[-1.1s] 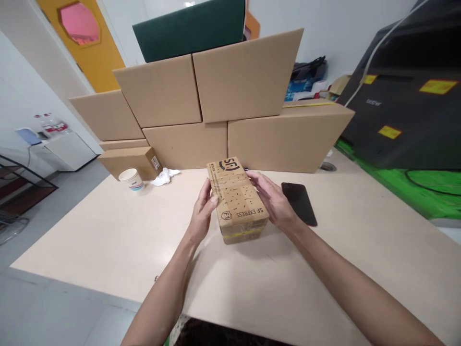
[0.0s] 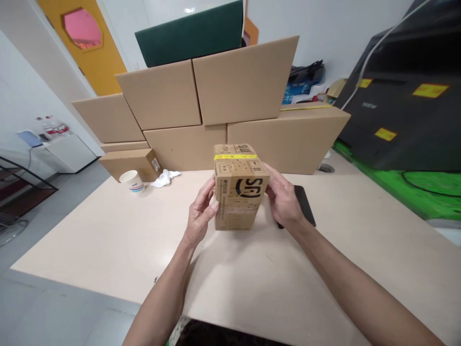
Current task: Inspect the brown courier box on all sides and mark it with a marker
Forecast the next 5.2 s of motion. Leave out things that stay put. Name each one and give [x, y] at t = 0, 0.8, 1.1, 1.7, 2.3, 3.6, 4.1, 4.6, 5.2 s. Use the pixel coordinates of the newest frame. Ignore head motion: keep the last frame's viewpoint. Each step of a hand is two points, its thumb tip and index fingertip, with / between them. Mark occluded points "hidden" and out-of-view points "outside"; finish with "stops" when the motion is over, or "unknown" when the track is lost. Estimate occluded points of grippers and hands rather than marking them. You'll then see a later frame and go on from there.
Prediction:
brown SF courier box with yellow tape: [238, 186] [225, 188] [222, 184] [233, 196] [231, 186] [242, 191] [247, 182] [243, 196] [229, 191]
left hand: [215, 202]/[214, 181] [190, 184]/[205, 187] [196, 197]/[204, 183] [206, 188]/[219, 184] [209, 195]/[217, 184] [234, 207]/[218, 187] [217, 193]/[224, 183] [213, 198]/[209, 179] [208, 198]/[198, 179]
right hand: [265, 173]/[253, 163] [254, 190]/[241, 188] [255, 194]/[244, 180] [257, 178]/[249, 176] [268, 174]/[253, 171] [275, 166]/[263, 172] [273, 163]/[255, 168] [260, 184]/[250, 172] [259, 177]/[250, 167]

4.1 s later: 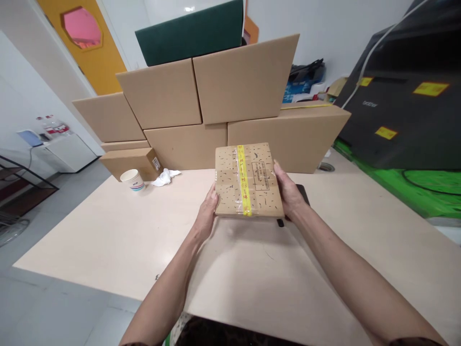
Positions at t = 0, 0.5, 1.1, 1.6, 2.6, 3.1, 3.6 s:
brown SF courier box with yellow tape: [247, 181] [243, 194] [230, 190] [228, 187] [243, 175] [249, 181] [239, 189]
left hand: [217, 191]/[224, 182] [214, 196]/[210, 177] [209, 196]/[199, 177] [191, 187]/[191, 180] [201, 185]/[211, 185] [204, 190]/[205, 181] [193, 183]/[207, 200]
right hand: [274, 162]/[256, 167] [260, 183]/[251, 170] [260, 175]/[251, 165] [260, 185]/[251, 172] [279, 157]/[274, 157] [291, 150]/[272, 170] [285, 155]/[280, 186]

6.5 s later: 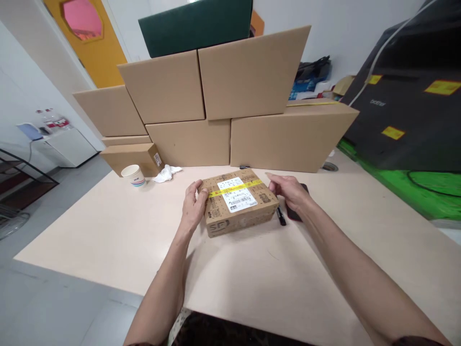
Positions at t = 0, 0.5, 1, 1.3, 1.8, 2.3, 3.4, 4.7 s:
brown SF courier box with yellow tape: [238, 202] [236, 203] [228, 206] stops
black marker pen: [280, 215] [280, 215] [276, 221] [281, 210] [297, 183] [217, 203] [292, 210] [280, 246]
right hand: [263, 174]/[273, 187] [274, 193]/[273, 197] [282, 210]/[274, 216] [286, 206]/[283, 207] [301, 178]/[305, 174] [229, 198]/[236, 201] [282, 195]/[281, 192] [282, 202]/[307, 188]

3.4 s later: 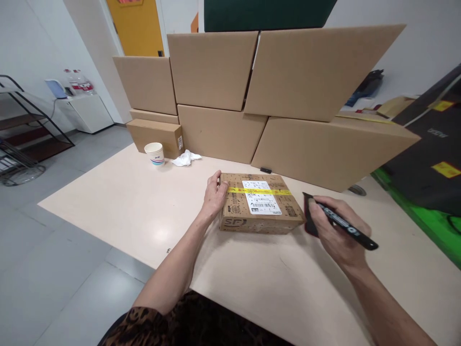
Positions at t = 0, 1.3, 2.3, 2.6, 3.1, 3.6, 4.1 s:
black marker pen: [342, 223] [299, 251] stops
black smartphone with red edge: [311, 215] [316, 213] [326, 190] [271, 187] [246, 201] [244, 202] [249, 204]
left hand: [226, 181]/[220, 171] [226, 180]/[220, 169] [210, 170]/[213, 163] [233, 179]/[240, 188] [240, 229]/[230, 195] [235, 230]/[227, 197] [241, 234]/[234, 198]
right hand: [313, 205]/[312, 201] [299, 211]/[327, 204] [335, 191]/[330, 186] [281, 190]/[284, 176] [253, 205]/[258, 187] [252, 208]/[255, 190] [260, 208]/[263, 190]

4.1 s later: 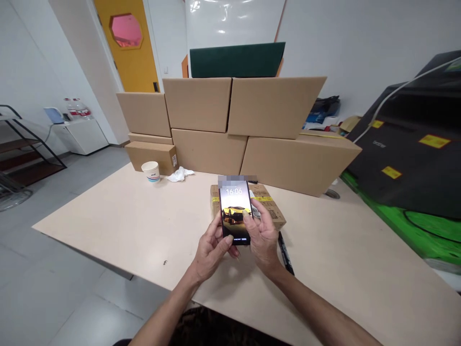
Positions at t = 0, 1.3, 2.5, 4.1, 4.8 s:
brown SF courier box with yellow tape: [255, 207] [255, 207] [255, 207] [260, 186] [265, 195]
black smartphone with red edge: [236, 210] [321, 229] [318, 225] stops
left hand: [231, 238]/[224, 207] [211, 186]/[204, 177] [209, 196]/[204, 189] [219, 179]/[235, 175] [219, 186]/[227, 169]
right hand: [245, 213]/[249, 199] [325, 234]/[335, 232] [343, 252]/[347, 245] [261, 199]/[258, 202] [292, 191]/[273, 186]

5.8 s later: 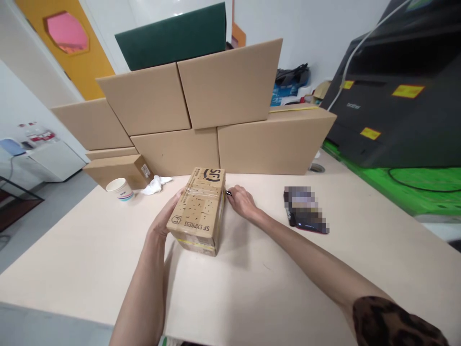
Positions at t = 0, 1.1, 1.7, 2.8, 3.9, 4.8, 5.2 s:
brown SF courier box with yellow tape: hidden [202, 210] [207, 213] [217, 204] [226, 192] [225, 198] [225, 188]
small black marker cap: [229, 193] [232, 171] hidden hidden hidden hidden hidden
right hand: [229, 195]/[228, 194] [231, 175]/[231, 175] [234, 184]/[229, 190] [269, 205]/[255, 183] [266, 187]/[254, 179] [267, 192]/[254, 187] unknown

